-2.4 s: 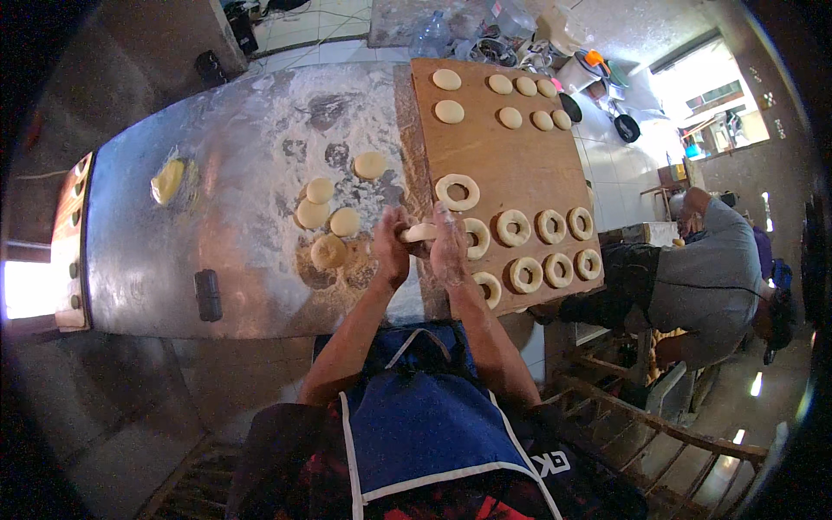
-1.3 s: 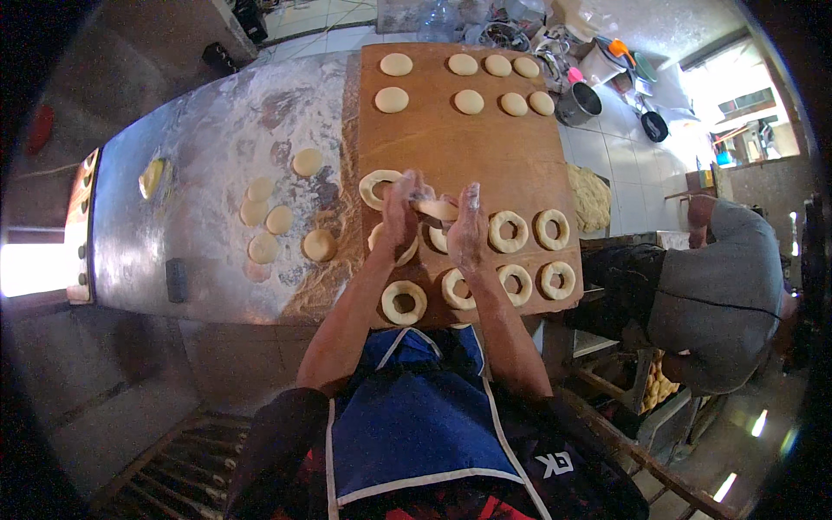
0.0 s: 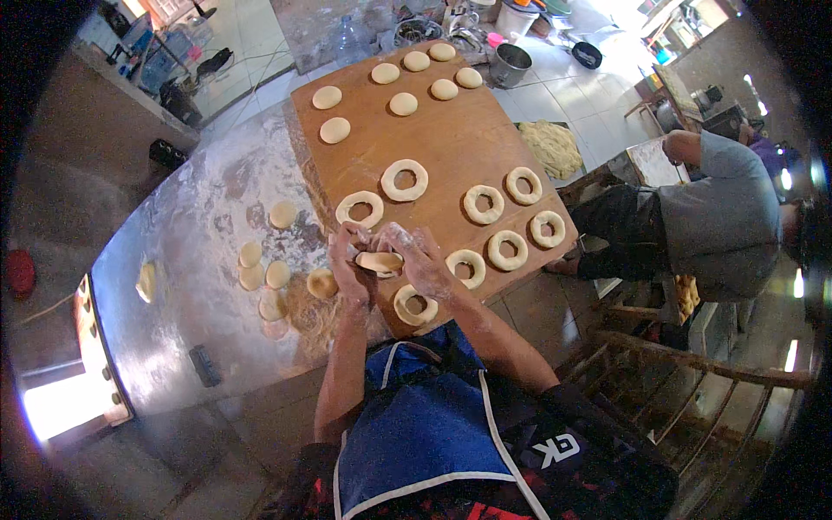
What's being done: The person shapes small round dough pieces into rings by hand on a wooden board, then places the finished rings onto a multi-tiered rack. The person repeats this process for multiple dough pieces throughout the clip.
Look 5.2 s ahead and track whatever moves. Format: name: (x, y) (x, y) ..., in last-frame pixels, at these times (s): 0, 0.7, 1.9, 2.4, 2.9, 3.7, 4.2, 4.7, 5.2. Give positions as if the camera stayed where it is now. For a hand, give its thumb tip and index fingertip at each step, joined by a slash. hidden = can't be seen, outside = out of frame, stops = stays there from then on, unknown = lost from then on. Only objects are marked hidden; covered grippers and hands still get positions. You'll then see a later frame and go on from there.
dough piece: (380, 263) (382, 271) (431, 224) stops
dough piece: (321, 283) (321, 283) (321, 283) (319, 270) (310, 278) (286, 304) (302, 297) (330, 281) (408, 231)
left hand: (348, 233)/(359, 233) (345, 246)/(370, 252) (421, 217)/(409, 207) (334, 259)/(321, 252) (309, 287)/(302, 275) (268, 294)/(259, 288) (282, 284)/(297, 281) (310, 262)/(324, 258) (387, 204)/(398, 211)
right hand: (380, 225)/(384, 254) (384, 255)/(385, 254) (455, 246)/(448, 223) (406, 277)/(393, 249) (322, 289)/(322, 265) (299, 269)/(299, 292) (308, 287)/(311, 275) (328, 265)/(341, 268) (410, 215)/(418, 231)

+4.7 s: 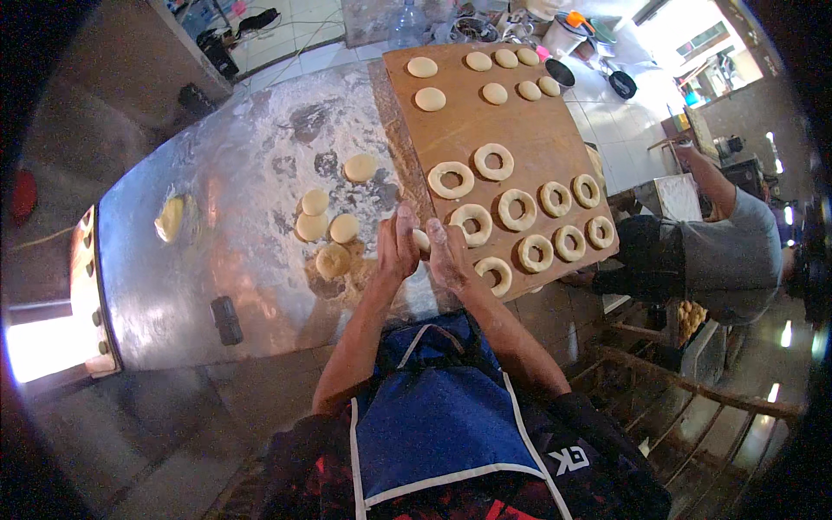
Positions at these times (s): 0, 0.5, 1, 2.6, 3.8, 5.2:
dough piece: (420, 240) (500, 208) (540, 152) (535, 160) stops
dough piece: (360, 168) (360, 168) (360, 168) (361, 235) (424, 230) (562, 153)
left hand: (400, 217)/(407, 218) (485, 178)/(485, 188) (515, 124)/(511, 141) (352, 236)/(353, 224) (416, 212)/(415, 211) (561, 125)/(550, 131)
right hand: (426, 223)/(425, 231) (515, 191)/(508, 209) (550, 157)/(551, 154) (364, 248)/(359, 211) (429, 215)/(431, 222) (587, 168)/(606, 156)

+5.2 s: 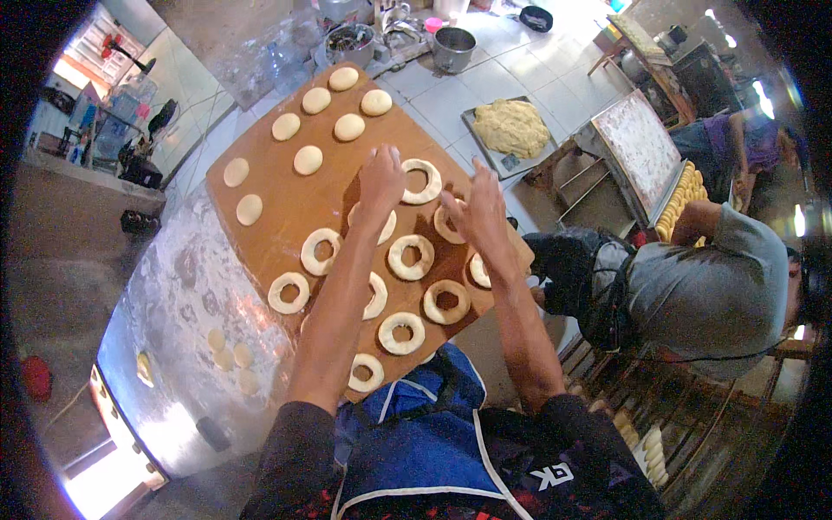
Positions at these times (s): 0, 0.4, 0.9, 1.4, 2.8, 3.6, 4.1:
dough piece: (242, 355) (242, 355) (248, 351) (247, 367) (281, 338) (278, 312) (256, 245)
left hand: (403, 147)/(398, 157) (377, 197)/(364, 182) (246, 352)/(236, 344) (248, 377)/(245, 364) (252, 327)/(274, 324) (256, 301)/(275, 299) (223, 246)/(240, 252)
right hand: (448, 192)/(470, 161) (464, 245)/(468, 231) (366, 314)/(361, 305) (254, 372)/(247, 350) (274, 330)/(281, 323) (264, 307)/(293, 309) (263, 255)/(275, 237)

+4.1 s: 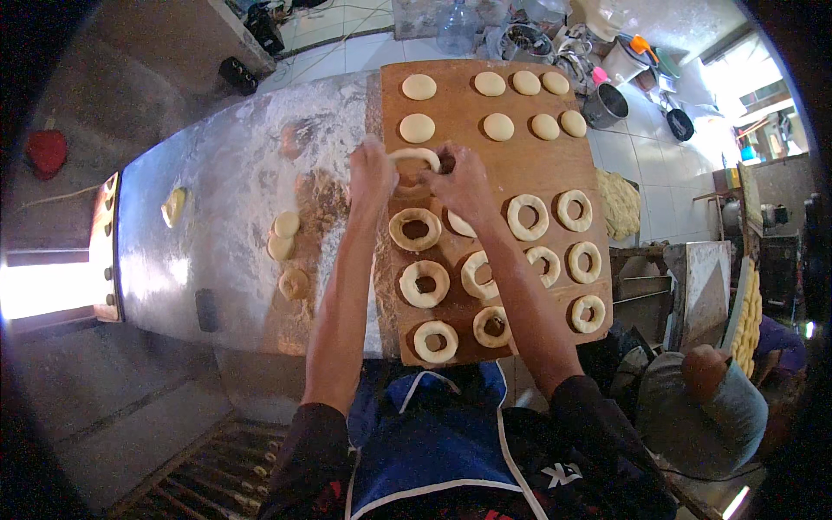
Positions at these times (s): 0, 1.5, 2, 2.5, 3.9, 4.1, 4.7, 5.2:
dough piece: (294, 283) (308, 275) (295, 296) (282, 304) (353, 264) (380, 251) (441, 213) (464, 201)
left hand: (372, 142)/(380, 159) (298, 285)/(300, 275) (286, 301)/(293, 287) (285, 308)/(284, 278) (328, 233)/(342, 249) (356, 219)/(368, 234) (410, 176)/(426, 194) (444, 168)/(449, 184)
right hand: (421, 179)/(436, 171) (315, 286)/(316, 266) (296, 308)/(308, 271) (278, 309)/(280, 274) (370, 268)/(371, 239) (383, 239)/(387, 235) (468, 184)/(455, 217) (486, 172)/(469, 199)

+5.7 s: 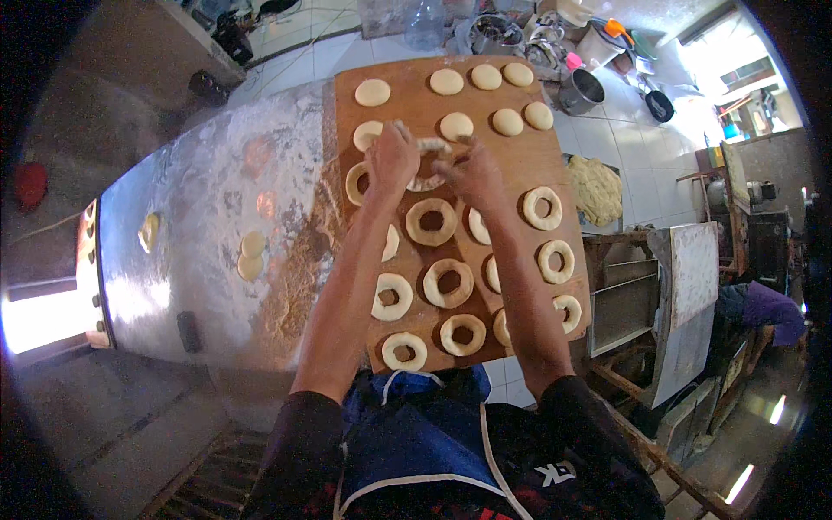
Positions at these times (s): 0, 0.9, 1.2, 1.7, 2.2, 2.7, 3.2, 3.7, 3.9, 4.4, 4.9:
dough piece: (455, 126) (327, 226) (286, 288) (274, 315) (250, 335) (261, 303) (309, 298) (360, 285) (390, 274) (436, 238) (488, 156)
left hand: (401, 129)/(403, 141) (235, 320)/(237, 316) (254, 321)/(262, 319) (270, 314)/(274, 306) (252, 337)/(249, 307) (244, 286)/(259, 284) (293, 275)/(311, 271) (342, 254)/(357, 255) (375, 251)/(372, 239) (402, 215)/(415, 220) (452, 130)/(455, 144)
right hand: (438, 157)/(454, 142) (340, 235)/(338, 212) (301, 280)/(290, 265) (283, 315)/(289, 278) (249, 315)/(253, 311) (259, 291)/(272, 289) (317, 299)/(305, 278) (365, 274)/(371, 279) (400, 249)/(403, 276) (456, 217)/(441, 246) (491, 168)/(500, 163)

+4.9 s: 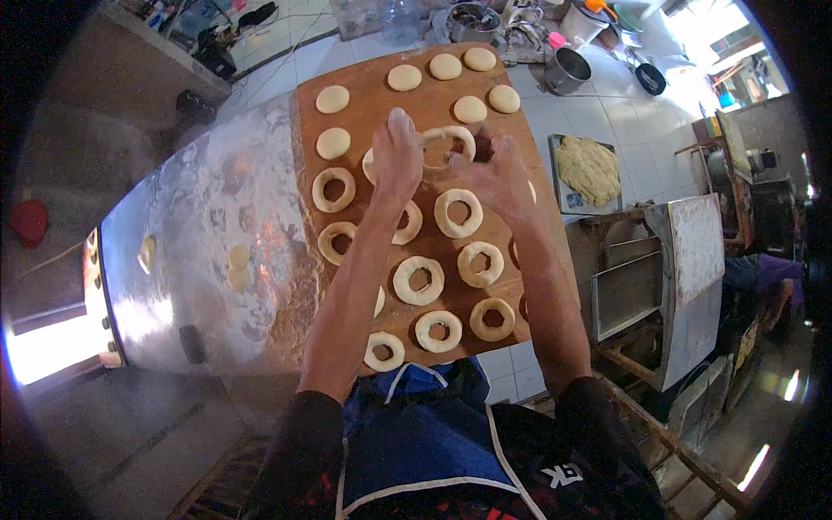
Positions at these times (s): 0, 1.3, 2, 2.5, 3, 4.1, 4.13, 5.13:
dough piece: (469, 109) (395, 151) (271, 306) (256, 327) (259, 329) (328, 296) (333, 294) (475, 211)
dough piece: (503, 99) (476, 151) (294, 292) stops
left hand: (408, 126)/(415, 140) (395, 162)/(381, 147) (261, 316)/(260, 306) (249, 333)/(246, 317) (221, 327)/(230, 315) (291, 280)/(313, 256) (295, 277)/(316, 253) (450, 179)/(457, 196)
right hand: (446, 160)/(459, 153) (464, 166)/(470, 144) (278, 316)/(275, 293) (256, 338)/(246, 307) (252, 313)/(258, 315) (322, 299)/(334, 300) (328, 293)/(339, 299) (494, 196)/(487, 215)

